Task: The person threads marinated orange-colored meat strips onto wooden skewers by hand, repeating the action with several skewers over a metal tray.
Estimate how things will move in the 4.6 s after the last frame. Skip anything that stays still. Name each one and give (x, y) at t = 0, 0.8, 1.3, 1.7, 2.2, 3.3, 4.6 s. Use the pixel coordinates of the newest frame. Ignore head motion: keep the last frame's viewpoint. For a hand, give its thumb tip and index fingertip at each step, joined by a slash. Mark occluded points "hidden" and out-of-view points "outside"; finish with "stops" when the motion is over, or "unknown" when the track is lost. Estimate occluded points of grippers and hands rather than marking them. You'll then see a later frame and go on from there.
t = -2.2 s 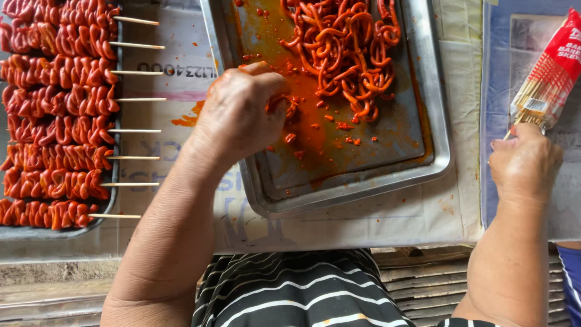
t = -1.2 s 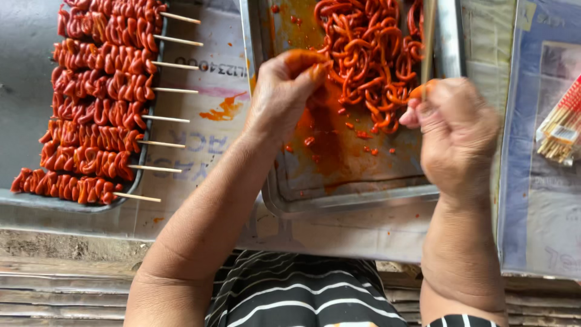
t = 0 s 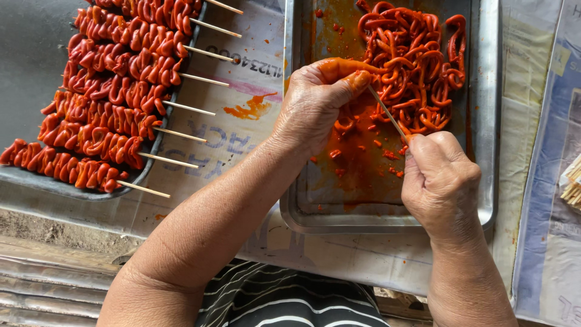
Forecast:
wooden skewer: (387, 112) (390, 103) (398, 101) (380, 109) (388, 105) (397, 113) (391, 118)
orange marinated meat strip: (365, 78) (372, 85) (368, 83) (361, 77) (367, 76) (377, 87) (373, 92)
left hand: (365, 74)/(372, 68) (378, 85)/(376, 88) (371, 87)/(366, 87) (355, 64)/(369, 65) (368, 71)/(377, 70) (379, 83)/(384, 82) (371, 87)/(373, 77)
right hand: (412, 148)/(410, 140) (406, 141)/(411, 137) (407, 136)/(410, 134) (403, 144)/(401, 138) (410, 144)/(411, 138) (421, 140)/(421, 140) (423, 147)/(419, 141)

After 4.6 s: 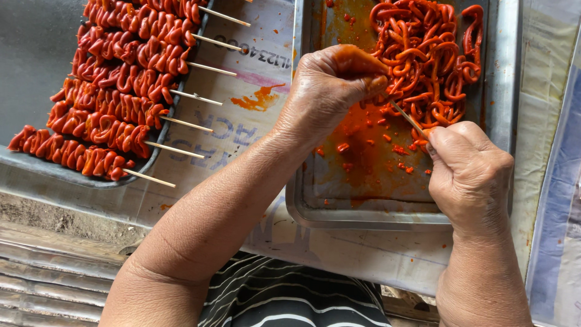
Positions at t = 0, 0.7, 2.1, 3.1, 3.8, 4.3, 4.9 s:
wooden skewer: (403, 113) (412, 107) (413, 113) (405, 114) (400, 107) (390, 85) outside
orange marinated meat strip: (385, 85) (389, 85) (377, 68) (378, 81) (391, 79) (411, 110) outside
pile of orange marinated meat strips: (422, 60) (422, 60) (422, 60) (422, 60) (422, 60) (422, 60) (491, 57)
left hand: (384, 80)/(386, 70) (371, 76)/(381, 82) (370, 56)/(376, 50) (376, 74)/(378, 71) (385, 68)/(395, 68) (409, 105)/(413, 107) (463, 118)/(486, 34)
right hand: (436, 142)/(432, 136) (431, 133)/(433, 133) (432, 137)/(436, 130) (433, 139)/(428, 136) (421, 138)/(425, 134) (425, 140)/(423, 136) outside

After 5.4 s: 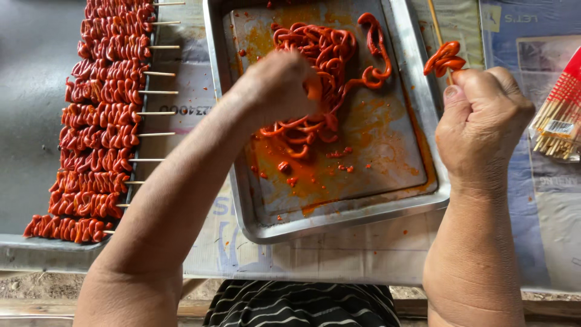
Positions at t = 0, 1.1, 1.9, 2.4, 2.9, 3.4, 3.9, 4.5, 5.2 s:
wooden skewer: (438, 35) (453, 17) (447, 31) (435, 20) (413, 38) (485, 52) (334, 43) (324, 66) (317, 79)
orange marinated meat strip: (444, 59) (458, 55) (450, 58) (444, 58) (421, 67) (486, 49) (356, 86) (347, 105) (343, 114)
orange marinated meat strip: hidden hidden hidden hidden (297, 110) (280, 107) (225, 63) (238, 77) (248, 92)
pile of orange marinated meat strips: (313, 86) (303, 123) stops
left hand: (312, 99)/(317, 80) (366, 82)/(365, 78) (289, 122)/(306, 120) (315, 146)/(320, 138) (303, 115)/(301, 102) (270, 109)/(288, 85) (233, 97)/(231, 71) (245, 90)/(236, 83) (249, 95)/(255, 70)
right hand: (460, 94)/(455, 85) (469, 84)/(466, 76) (463, 93)/(456, 85) (457, 85)/(451, 80) (436, 86)/(426, 94) (471, 82)/(470, 74) (370, 107)/(362, 106) (363, 121)/(359, 113) (357, 129)/(353, 121)

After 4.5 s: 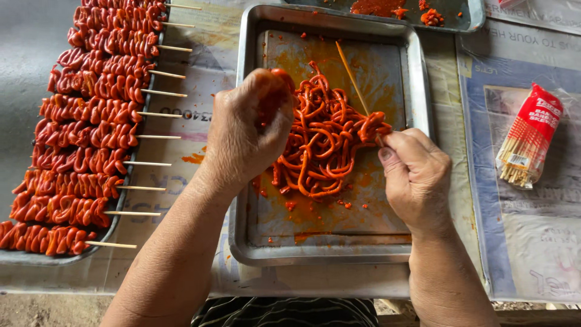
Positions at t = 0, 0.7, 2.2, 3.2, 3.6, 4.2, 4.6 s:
wooden skewer: (358, 91) (348, 101) (317, 119) (319, 119) (319, 109) (317, 122) (324, 129)
orange marinated meat strip: (373, 128) (368, 135) (343, 146) (339, 142) (340, 140) (340, 145) (344, 145)
orange marinated meat strip: (280, 86) (283, 102) (284, 85) (288, 99) (292, 99) (284, 90) (292, 97)
left hand: (283, 99)/(278, 91) (285, 104)/(295, 83) (268, 78)/(264, 63) (284, 84)/(295, 78) (283, 82)/(297, 102) (274, 77)/(277, 66) (295, 94)/(294, 72)
right hand: (385, 144)/(384, 137) (378, 151)/(378, 143) (358, 160)/(355, 157) (352, 156)/(352, 157) (350, 154)/(351, 153) (350, 159)/(351, 158) (357, 154)/(358, 154)

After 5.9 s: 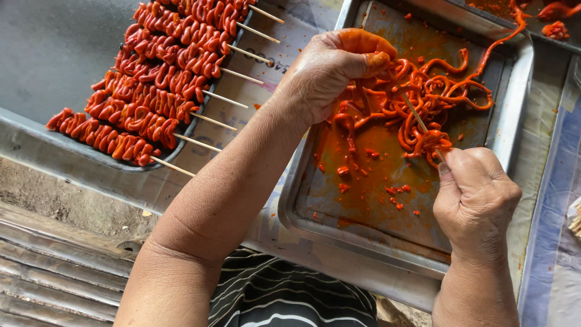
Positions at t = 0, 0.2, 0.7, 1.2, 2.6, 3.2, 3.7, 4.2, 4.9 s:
wooden skewer: (418, 118) (418, 118) (419, 119) (425, 109) (420, 121) (425, 130) (430, 120) (422, 126) (421, 128)
orange marinated meat strip: (434, 143) (434, 143) (433, 143) (436, 141) (435, 144) (443, 152) (446, 148) (439, 150) (437, 148)
orange marinated meat strip: (385, 74) (385, 75) (402, 81) (393, 81) (393, 82) (393, 97) (407, 92) (386, 84) (393, 88)
left hand: (386, 57)/(393, 52) (385, 63)/(393, 54) (397, 66)/(406, 64) (392, 65)/(381, 85) (390, 67)/(393, 55) (390, 94)/(395, 81) (397, 90)/(413, 67) (383, 64)/(386, 61) (388, 68)/(387, 57)
right hand: (444, 158)/(447, 160) (444, 159)/(449, 158) (439, 161)/(445, 157) (442, 159)/(446, 160) (444, 161)/(447, 161) (461, 168)/(459, 168) (458, 166)/(460, 167) (451, 164)/(455, 169) (450, 165)/(454, 168)

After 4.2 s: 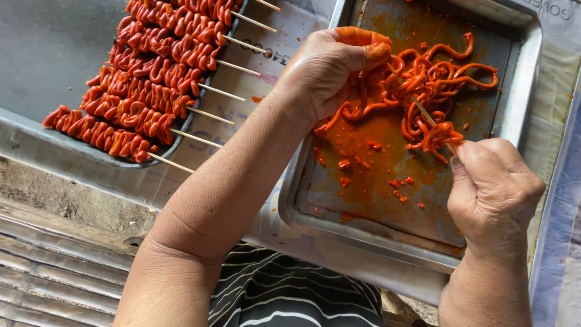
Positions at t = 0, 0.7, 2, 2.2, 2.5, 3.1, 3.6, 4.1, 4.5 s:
orange marinated meat strip: (443, 137) (441, 136) (438, 136) (431, 135) (428, 133) (437, 130) (432, 132) (445, 138) (441, 140)
orange marinated meat strip: (387, 69) (394, 73) (392, 74) (393, 74) (398, 74) (401, 71) (390, 62) (393, 62) (387, 78)
left hand: (383, 47)/(387, 44) (389, 51)/(388, 39) (389, 57)/(385, 41) (390, 51)/(386, 36) (395, 57)/(406, 56) (388, 58)/(394, 76) (385, 40)/(392, 48) (395, 59)/(398, 58) (389, 45)/(392, 39)
right hand: (455, 151)/(459, 157) (455, 152)/(458, 156) (450, 153)/(454, 155) (444, 154)/(446, 153) (439, 154)/(443, 151) (446, 149)/(451, 150) (443, 152)/(447, 151) (458, 152)/(461, 154) (449, 155)/(456, 157)

